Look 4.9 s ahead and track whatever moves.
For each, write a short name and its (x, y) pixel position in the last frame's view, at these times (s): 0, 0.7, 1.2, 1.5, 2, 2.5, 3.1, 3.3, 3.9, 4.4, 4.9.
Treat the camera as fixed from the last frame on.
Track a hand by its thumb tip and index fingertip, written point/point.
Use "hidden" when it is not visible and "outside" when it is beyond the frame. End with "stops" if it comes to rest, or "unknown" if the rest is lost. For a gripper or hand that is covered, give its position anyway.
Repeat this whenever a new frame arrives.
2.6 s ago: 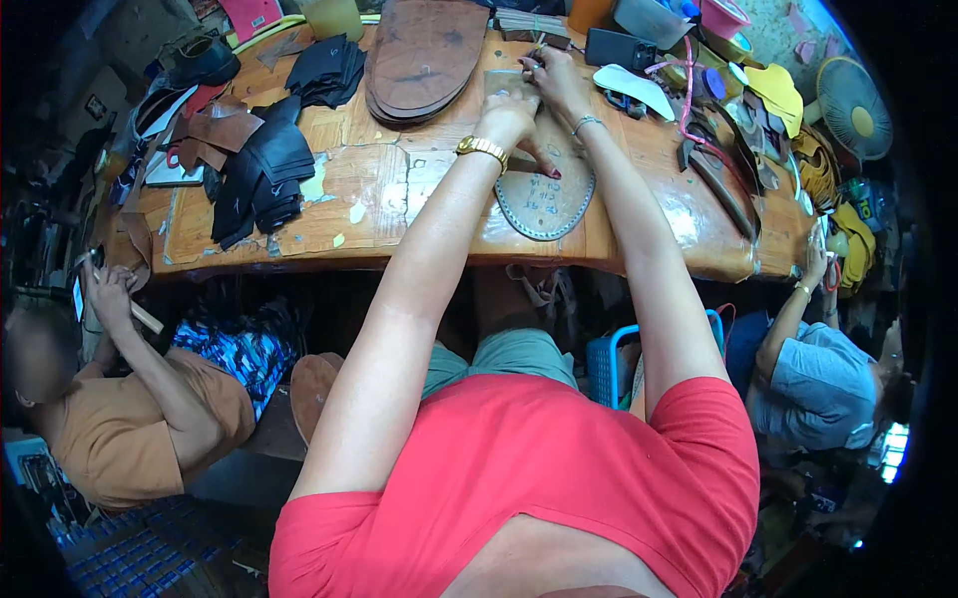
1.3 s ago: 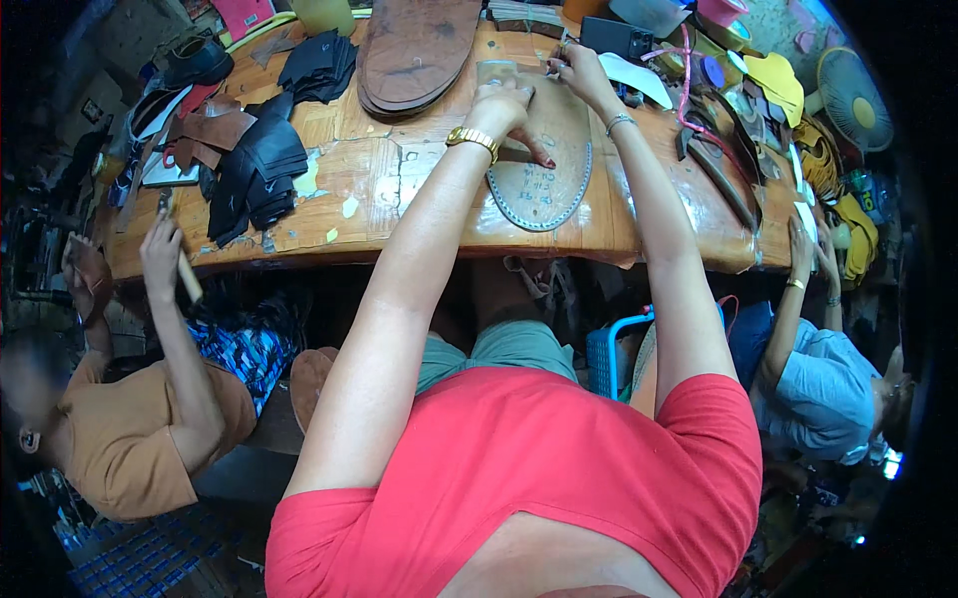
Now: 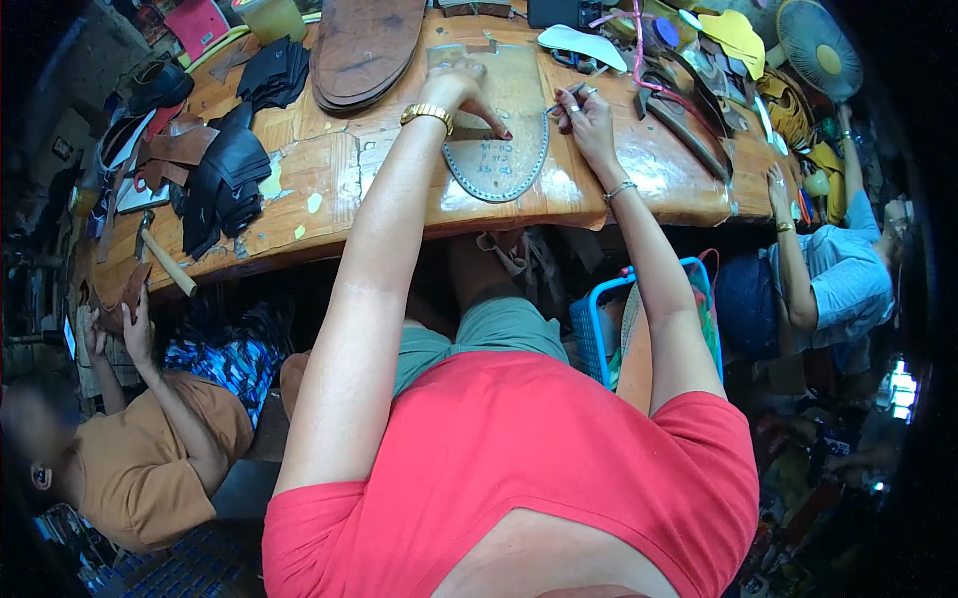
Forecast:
thin marking pen: (567, 99) (563, 100) (567, 105) (566, 110) (560, 115) (558, 123) (563, 132) (557, 135) (554, 143) stops
right hand: (559, 93)/(555, 101) (551, 101)/(550, 107) (556, 102)/(553, 108) (555, 107)/(555, 113) (550, 114)/(547, 122) (548, 125)/(545, 129) (552, 130)/(549, 139) (545, 137)/(544, 142) (539, 147)/(540, 153) (536, 152)/(538, 155) (544, 142)/(542, 145)

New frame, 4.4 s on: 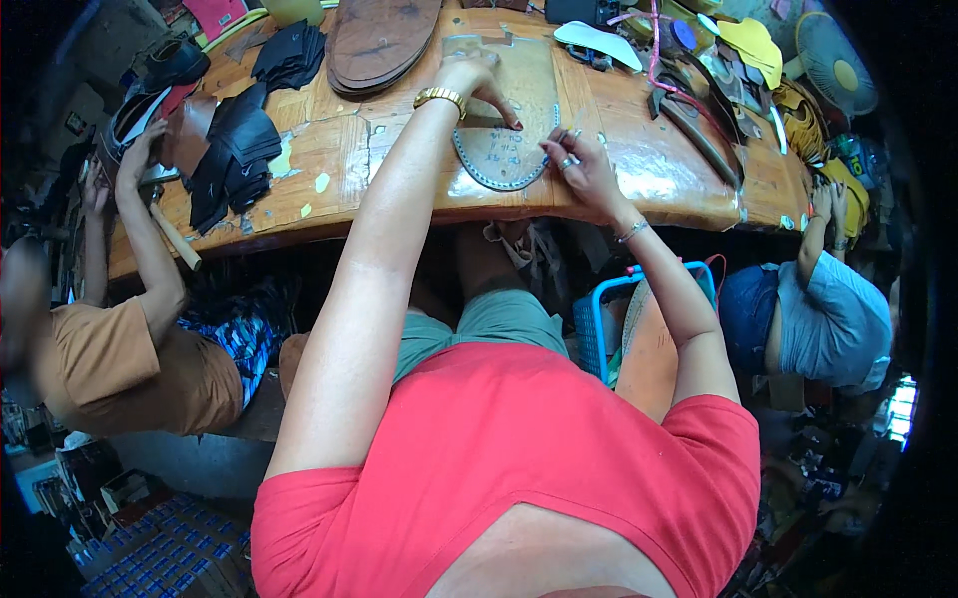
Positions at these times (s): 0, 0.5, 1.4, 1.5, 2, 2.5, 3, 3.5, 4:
thin marking pen: (561, 144) (558, 138) (557, 147) (554, 149) (551, 151) (538, 153) (528, 154) (522, 149) (520, 141)
right hand: (546, 145)/(548, 147) (554, 136)/(552, 138) (547, 150)/(548, 154) (544, 153)/(545, 157) (540, 155)/(537, 160) (528, 162)/(527, 163) (516, 163)/(518, 167) (510, 160)/(513, 163) (509, 146)/(509, 156)

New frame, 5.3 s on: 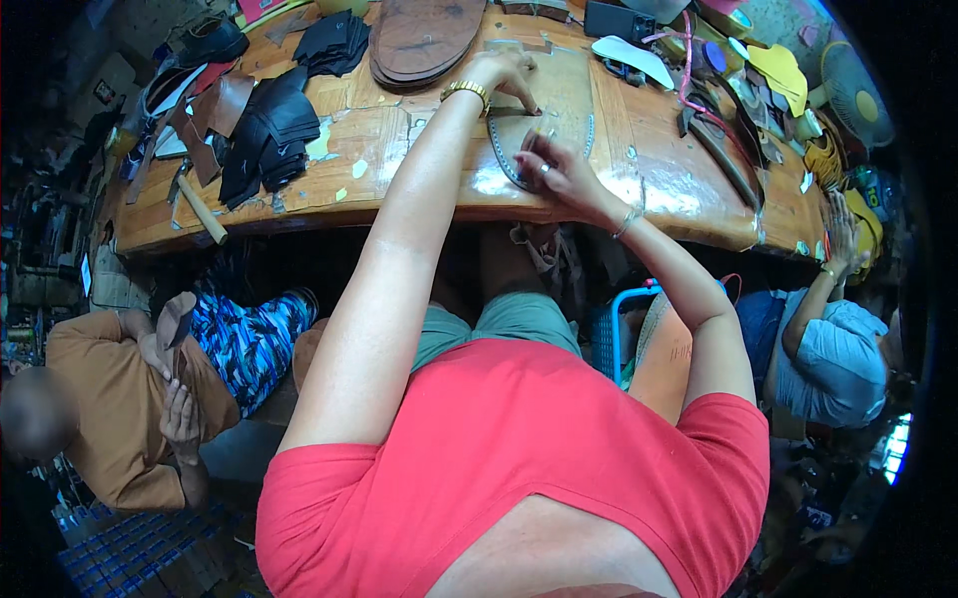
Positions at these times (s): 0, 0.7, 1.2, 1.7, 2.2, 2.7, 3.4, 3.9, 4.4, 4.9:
thin marking pen: (534, 144) (521, 141) (520, 130) (517, 124) (515, 117) (511, 107) (507, 97) (515, 106) (514, 103) (508, 95)
left hand: (529, 113)/(531, 66) (526, 104)/(526, 64) (528, 105)/(526, 67) (518, 103)/(524, 66) (513, 100)/(524, 65) (514, 100)/(522, 68) (517, 96)/(517, 71) (488, 116)/(501, 83) (492, 152)/(503, 83) (494, 156)/(500, 82)
right hand: (524, 154)/(527, 159) (510, 155)/(513, 152) (509, 151)/(516, 146) (505, 149)/(509, 146) (504, 134)/(508, 137) (500, 128)/(505, 127) (496, 124)/(502, 122) (504, 113)/(506, 118) (503, 111)/(503, 110) (501, 100)/(499, 98)

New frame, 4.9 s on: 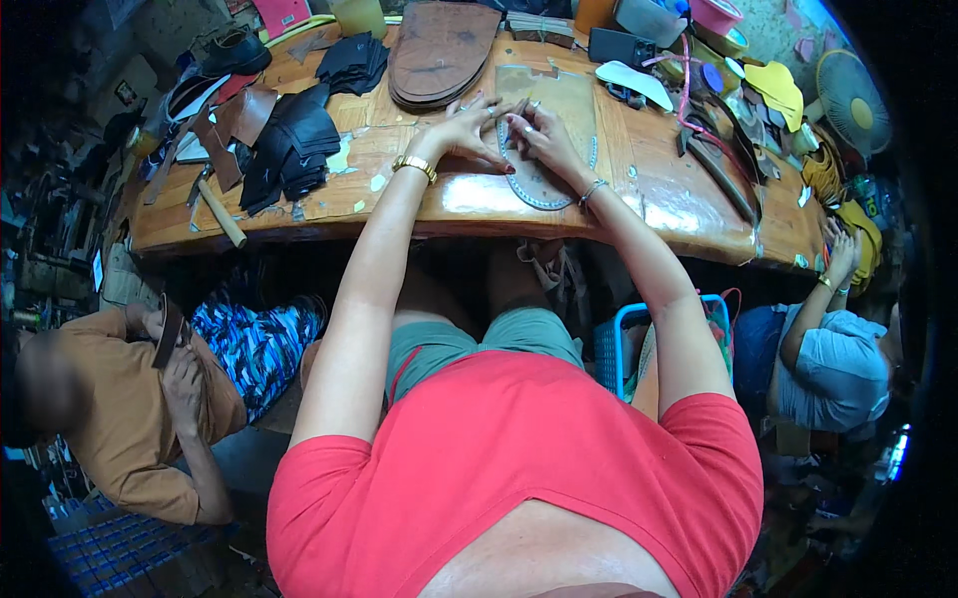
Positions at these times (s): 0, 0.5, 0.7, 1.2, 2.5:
thin marking pen: (518, 118) (508, 121) (512, 115) (513, 108) (511, 100)
left hand: (504, 176)/(511, 106) (506, 171)/(503, 90) (506, 172)/(499, 88) unknown
right hand: (512, 122)/(509, 121) (503, 127)/(509, 123) (506, 117)/(510, 119) (505, 110)/(510, 114) (507, 91)/(510, 99)

